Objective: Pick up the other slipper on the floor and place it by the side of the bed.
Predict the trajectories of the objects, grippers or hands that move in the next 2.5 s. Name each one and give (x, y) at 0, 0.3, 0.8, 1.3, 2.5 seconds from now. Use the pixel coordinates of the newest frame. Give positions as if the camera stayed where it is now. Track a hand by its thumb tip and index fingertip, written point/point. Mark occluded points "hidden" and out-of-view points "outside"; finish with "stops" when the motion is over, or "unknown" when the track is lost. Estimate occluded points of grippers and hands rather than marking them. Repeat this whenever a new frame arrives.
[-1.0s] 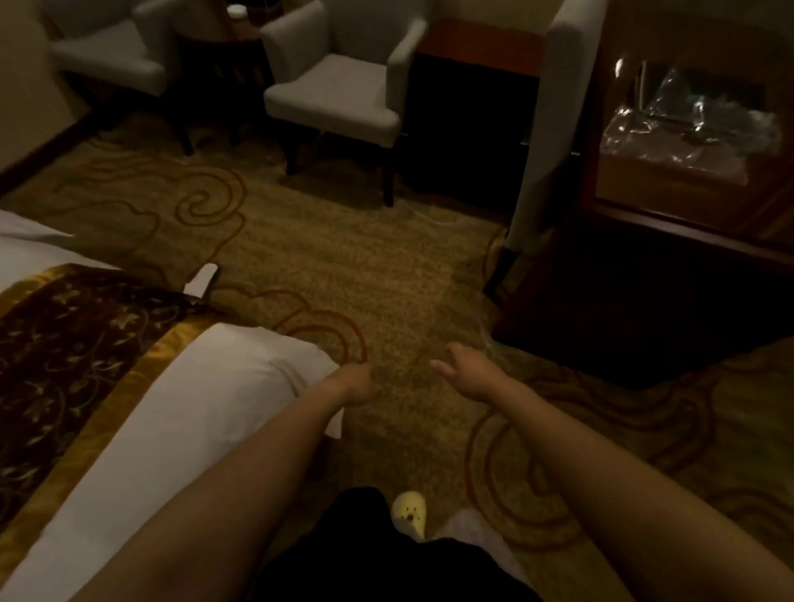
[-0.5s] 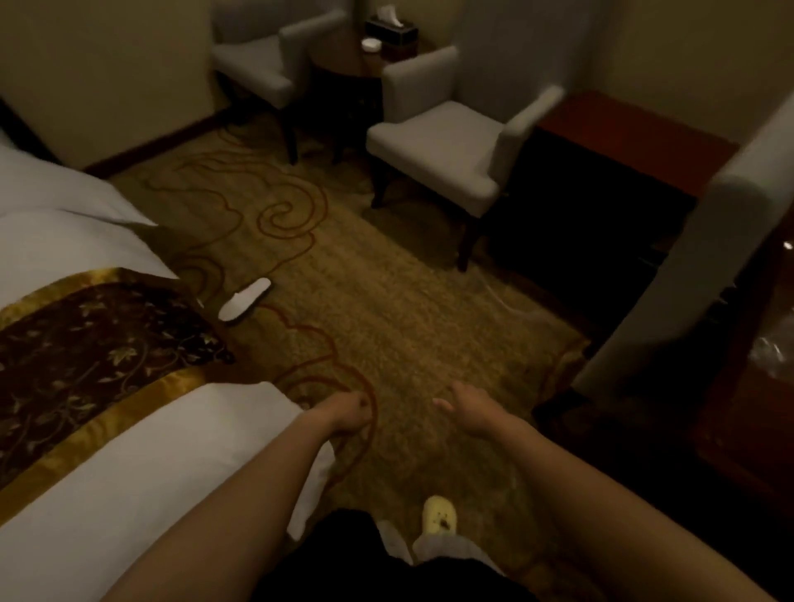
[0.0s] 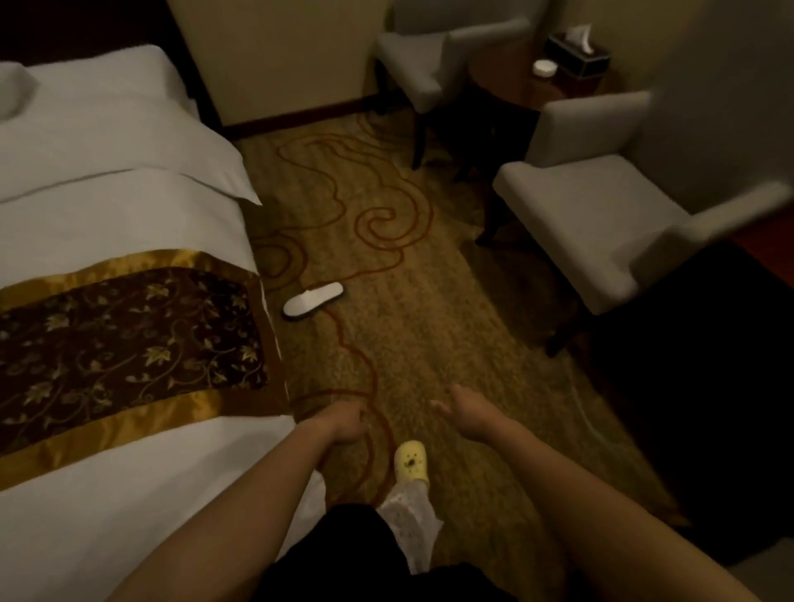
left hand: (371, 423)/(368, 414) (379, 315)/(374, 322) (364, 221)/(362, 233) (312, 191)/(308, 208) (329, 255)/(326, 263)
right hand: (432, 401)/(448, 393) (426, 290)/(440, 290) (389, 189)/(390, 191) (317, 168)/(317, 172) (318, 255)/(314, 259)

